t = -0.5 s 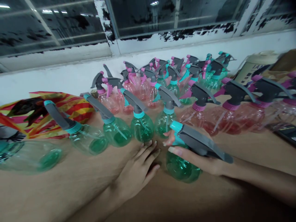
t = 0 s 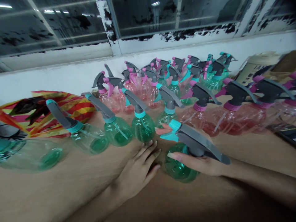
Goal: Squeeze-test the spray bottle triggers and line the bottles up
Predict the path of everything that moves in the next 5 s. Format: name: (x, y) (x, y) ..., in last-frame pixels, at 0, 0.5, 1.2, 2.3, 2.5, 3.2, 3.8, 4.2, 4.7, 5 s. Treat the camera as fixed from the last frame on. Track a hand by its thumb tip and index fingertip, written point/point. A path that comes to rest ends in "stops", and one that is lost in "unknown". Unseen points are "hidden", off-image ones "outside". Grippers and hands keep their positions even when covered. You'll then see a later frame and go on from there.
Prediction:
green spray bottle with grey trigger head: (184, 157) (186, 159) (185, 158) (184, 159) (185, 160) (184, 165) outside (36, 208) (53, 158) (56, 151)
green spray bottle with grey trigger head: (86, 134) (86, 134) (86, 134) (86, 134) (86, 134) (86, 134) (86, 134) (86, 134) (86, 134) (89, 140)
left hand: (158, 166)/(160, 150) (158, 165)/(161, 150) (159, 166)/(161, 150) (159, 166)/(160, 150) (158, 166)/(161, 150) (167, 178)/(164, 153) outside/(73, 201) outside/(17, 204) (56, 172)/(39, 157) (58, 163)/(43, 151)
right hand: (169, 156)/(161, 134) (169, 157)/(174, 151) (168, 153)/(165, 144) (168, 158)/(162, 142) (169, 155)/(169, 150) (164, 162)/(159, 139) outside/(27, 201) outside/(21, 202) (74, 150)/(87, 128) (70, 141)/(83, 127)

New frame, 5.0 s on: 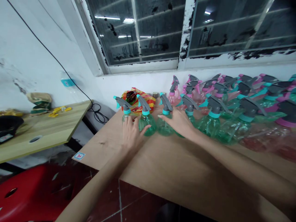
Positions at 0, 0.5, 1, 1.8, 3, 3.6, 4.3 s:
green spray bottle with grey trigger head: (166, 119) (173, 133) (228, 153) (277, 152) (280, 150) (281, 150) (282, 153)
left hand: (151, 126)/(142, 116) (161, 143)/(155, 128) (235, 176)/(217, 145) (229, 172)/(224, 145) (230, 171)/(227, 152) (229, 169)/(230, 154) (228, 169)/(230, 153)
right hand: (161, 115)/(165, 109) (171, 130)/(175, 127) (231, 150)/(228, 124) (266, 136)/(255, 127) (267, 139)/(257, 127) (267, 139)/(258, 127) (267, 146)/(254, 127)

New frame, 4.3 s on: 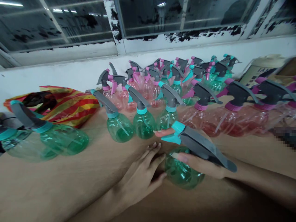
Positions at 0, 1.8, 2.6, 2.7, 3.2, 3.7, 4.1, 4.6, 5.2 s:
green spray bottle with grey trigger head: (186, 162) (186, 163) (186, 163) (186, 163) (186, 163) (191, 163) (160, 179) (89, 184) (87, 139)
left hand: (163, 174)/(165, 155) (159, 165)/(163, 152) (158, 165)/(164, 151) (158, 165)/(164, 151) (158, 165)/(165, 153) (162, 171)/(168, 152) (171, 213)/(148, 158) (102, 194)/(81, 171) (88, 144)/(77, 133)

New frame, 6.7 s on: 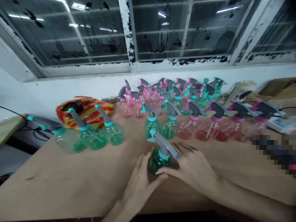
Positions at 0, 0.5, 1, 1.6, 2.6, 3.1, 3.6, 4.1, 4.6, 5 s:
green spray bottle with grey trigger head: (162, 158) (188, 157) (191, 149) (187, 145) stops
left hand: (163, 173)/(154, 151) (193, 176)/(183, 152) (175, 160)/(173, 145) (172, 161)/(172, 148) (168, 156)/(169, 148) stops
right hand: (157, 172)/(165, 151) (182, 151)/(178, 135) (187, 139)/(179, 130) (182, 137)/(176, 129) (182, 136)/(181, 136) (180, 137)/(176, 132) (181, 137)/(179, 133) (182, 136)/(180, 134) (181, 139)/(177, 132) (182, 138)/(179, 135)

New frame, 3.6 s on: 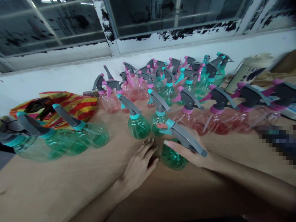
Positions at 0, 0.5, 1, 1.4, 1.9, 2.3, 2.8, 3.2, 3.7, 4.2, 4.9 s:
right hand: (167, 144)/(164, 137) (168, 142)/(165, 139) (167, 146)/(162, 136) (167, 146)/(163, 141) (169, 143)/(168, 143) (167, 145)/(160, 130) (167, 145)/(159, 130) (169, 142)/(168, 144) (167, 142)/(168, 141) (167, 141)/(164, 137) (172, 161)/(163, 133)

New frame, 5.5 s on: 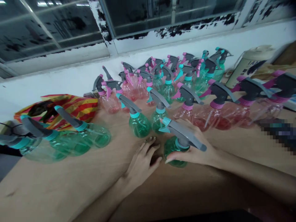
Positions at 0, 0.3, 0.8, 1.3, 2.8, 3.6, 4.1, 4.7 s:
green spray bottle with grey trigger head: (178, 147) (181, 150) (151, 166) (116, 135) (115, 126) stops
green spray bottle with grey trigger head: (138, 121) (138, 121) (138, 121) (138, 121) (143, 143) (192, 173) (191, 177) (186, 175)
left hand: (158, 158)/(160, 147) (159, 157)/(160, 146) (138, 177)/(137, 160) (122, 193)/(121, 171) (138, 174)/(130, 155) (195, 195)/(175, 155) (164, 176)/(156, 149) (164, 165)/(160, 145)
right hand: (165, 160)/(162, 130) (180, 161)/(183, 133) (152, 178)/(159, 153) (112, 141)/(121, 126) (137, 149)/(150, 134) (178, 174)/(169, 142) (176, 161)/(167, 146) (174, 163)/(165, 146)

